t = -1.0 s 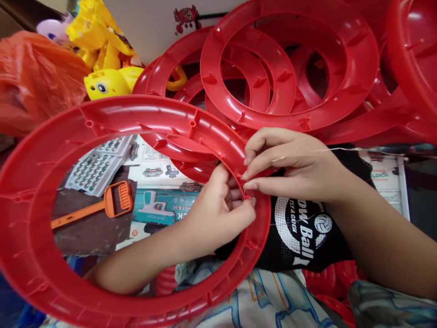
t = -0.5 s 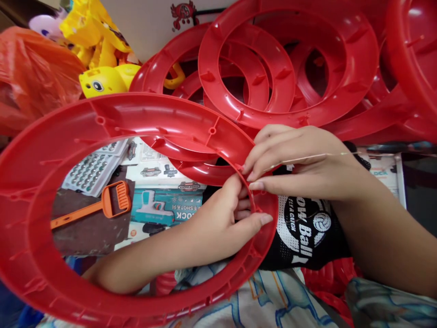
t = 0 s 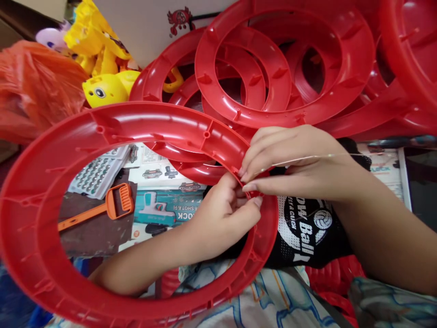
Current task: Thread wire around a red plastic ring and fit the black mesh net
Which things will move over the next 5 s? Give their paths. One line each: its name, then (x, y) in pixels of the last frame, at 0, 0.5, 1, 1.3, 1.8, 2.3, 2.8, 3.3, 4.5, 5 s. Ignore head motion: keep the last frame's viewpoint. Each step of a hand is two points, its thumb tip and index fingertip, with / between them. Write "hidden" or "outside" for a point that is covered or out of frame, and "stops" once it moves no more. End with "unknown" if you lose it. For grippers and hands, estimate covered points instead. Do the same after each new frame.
red plastic ring: (138, 216) (135, 215) (136, 213) (135, 214) (142, 217) (150, 219) (150, 226) (135, 236) (129, 235) (120, 232)
thin LED string wire: (318, 157) (319, 179) (322, 182) (306, 164) (304, 166) (311, 156) (323, 136) (332, 138) (231, 68) (293, 93)
left hand: (264, 198)/(256, 187) (264, 209)/(259, 199) (262, 202)/(262, 186) (258, 202)/(256, 185) (262, 213)/(263, 199) (268, 215)/(269, 197) (274, 220)/(276, 207) (266, 198)/(262, 181) (253, 204)/(253, 193) (251, 200)/(255, 185)
right hand: (248, 180)/(246, 184) (248, 191)/(254, 195) (244, 185)/(257, 190) (246, 181)/(244, 185) (248, 179)/(246, 186) (254, 181)/(252, 185) (249, 175)/(247, 180) (248, 184)/(247, 185) (295, 74)/(340, 94) (236, 177)/(240, 176)

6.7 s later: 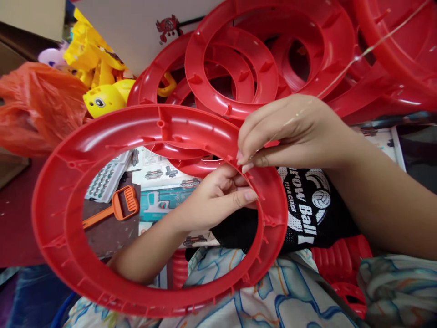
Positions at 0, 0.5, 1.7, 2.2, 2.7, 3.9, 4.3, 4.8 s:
red plastic ring: (159, 210) (160, 219) (134, 219) (134, 218) (139, 218) (143, 211) (146, 208) (153, 211)
thin LED string wire: (331, 85) (324, 84) (310, 141) (303, 122) (299, 125) (307, 161) (299, 189) (308, 202)
left hand: (265, 188)/(260, 182) (257, 183)/(246, 177) (253, 196)/(247, 180) (253, 199)/(235, 174) (256, 205)/(239, 185) (260, 190)/(252, 184) (256, 189)/(245, 181) (259, 196)/(255, 188)
right hand: (241, 161)/(244, 165) (236, 168)/(237, 172) (239, 176)/(243, 182) (237, 171)/(238, 174) (237, 171)/(236, 176) (241, 183)/(243, 180) (240, 170)/(260, 182) (253, 172)/(271, 187)

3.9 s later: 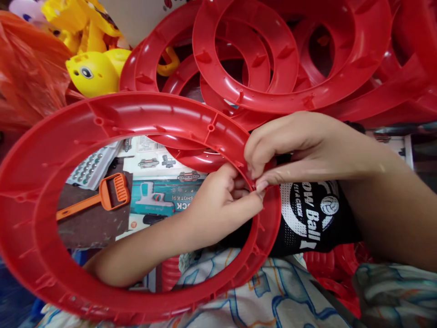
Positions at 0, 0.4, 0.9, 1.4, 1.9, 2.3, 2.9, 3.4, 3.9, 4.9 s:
red plastic ring: (137, 208) (140, 205) (148, 208) (153, 205) (153, 207) (153, 203) (147, 208) (151, 209) stops
thin LED string wire: (341, 168) (332, 200) (339, 217) (340, 213) (347, 201) (343, 209) (342, 206) (345, 207) (345, 206) (345, 215)
left hand: (270, 192)/(262, 185) (267, 191)/(256, 181) (271, 199)/(269, 191) (282, 197)/(268, 187) (285, 198)/(266, 191) (280, 200)/(269, 191) (279, 196)/(273, 179) (277, 192)/(272, 178) (277, 190)/(272, 177) (275, 195)/(268, 182)
right hand: (255, 184)/(256, 181) (256, 170)/(278, 186) (267, 173)/(288, 192) (267, 175)/(283, 187) (267, 179)/(285, 192) (266, 178)/(282, 191) (263, 172)/(278, 187) (263, 173)/(277, 186) (263, 173)/(283, 186) (266, 179)/(278, 186)

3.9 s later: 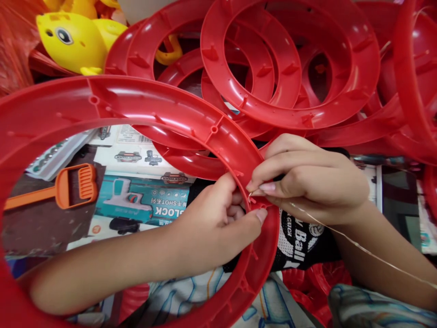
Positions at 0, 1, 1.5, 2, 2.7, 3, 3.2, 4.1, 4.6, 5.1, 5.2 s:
red plastic ring: (119, 217) (122, 215) (119, 213) (111, 208) (109, 208) (110, 207) (113, 212) (130, 225) (126, 230) (129, 234) (133, 237)
thin LED string wire: (345, 236) (344, 246) (344, 247) (289, 277) (301, 263) (329, 257) (331, 234) (352, 177) (367, 137) (382, 125) (389, 130)
left hand: (272, 207)/(266, 192) (267, 210)/(261, 196) (260, 231)/(260, 197) (271, 225)/(257, 191) (267, 222)/(257, 184) (260, 226)/(254, 194) (259, 222)/(253, 187) (265, 244)/(257, 200) (266, 248)/(259, 208) (296, 265)/(279, 201) (295, 237)/(286, 213)
right hand: (259, 187)/(280, 204) (262, 194)/(274, 203) (267, 192)/(277, 203) (268, 216)/(255, 218) (264, 193)/(257, 202) (262, 200)/(252, 206) (253, 192)/(242, 202) (258, 173)/(251, 182) (251, 178)/(248, 182) (256, 180)/(257, 184) (260, 176)/(256, 183)

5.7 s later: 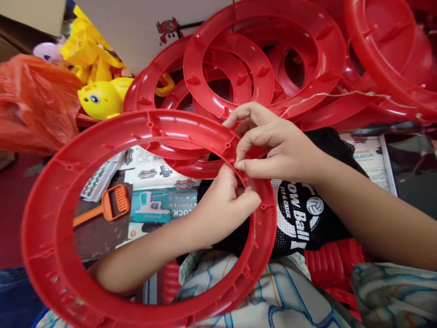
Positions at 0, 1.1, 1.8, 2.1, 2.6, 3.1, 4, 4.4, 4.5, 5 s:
red plastic ring: (149, 222) (156, 227) (133, 226) (147, 221) (148, 215) stops
thin LED string wire: (318, 95) (315, 118) (310, 129) (311, 125) (295, 135) (306, 147) (312, 187) (306, 187) (306, 185) (285, 161)
left hand: (255, 189)/(248, 177) (255, 195)/(257, 186) (253, 202)/(254, 188) (257, 210)/(253, 197) (261, 218)/(256, 210) (260, 191)/(252, 177) (259, 208)/(251, 192) (256, 204)/(252, 187) (254, 209)/(251, 186) (255, 211)/(255, 188)
right hand: (237, 160)/(240, 164) (238, 171)/(237, 178) (234, 177)/(237, 182) (238, 174)/(240, 176) (233, 167)/(239, 172) (237, 163)/(240, 167) (239, 182)/(246, 191) (238, 184)/(251, 187) (238, 183)/(244, 187) (237, 169)/(237, 177)

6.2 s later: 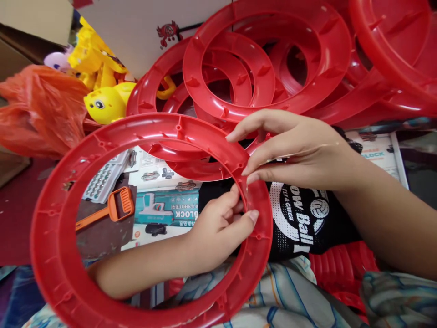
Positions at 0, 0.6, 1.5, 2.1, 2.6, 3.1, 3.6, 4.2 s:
red plastic ring: (152, 225) (157, 219) (155, 221) (152, 222) (157, 220) (162, 222) (153, 218) (149, 222)
thin LED string wire: (318, 148) (310, 143) (325, 177) (320, 166) (322, 184) (326, 187) (306, 159) (301, 165)
left hand: (263, 209)/(263, 202) (265, 204)/(269, 201) (263, 200)/(261, 185) (262, 185)/(263, 184) (267, 200)/(265, 190) (265, 197)/(266, 189) (264, 210)/(262, 203) (257, 186)/(255, 173)
right hand: (245, 174)/(245, 178) (244, 175)/(245, 179) (246, 184)/(246, 184) (247, 180)/(252, 186) (246, 184)/(250, 191) (250, 184)/(257, 191) (246, 181)/(246, 181) (240, 182)/(242, 181)

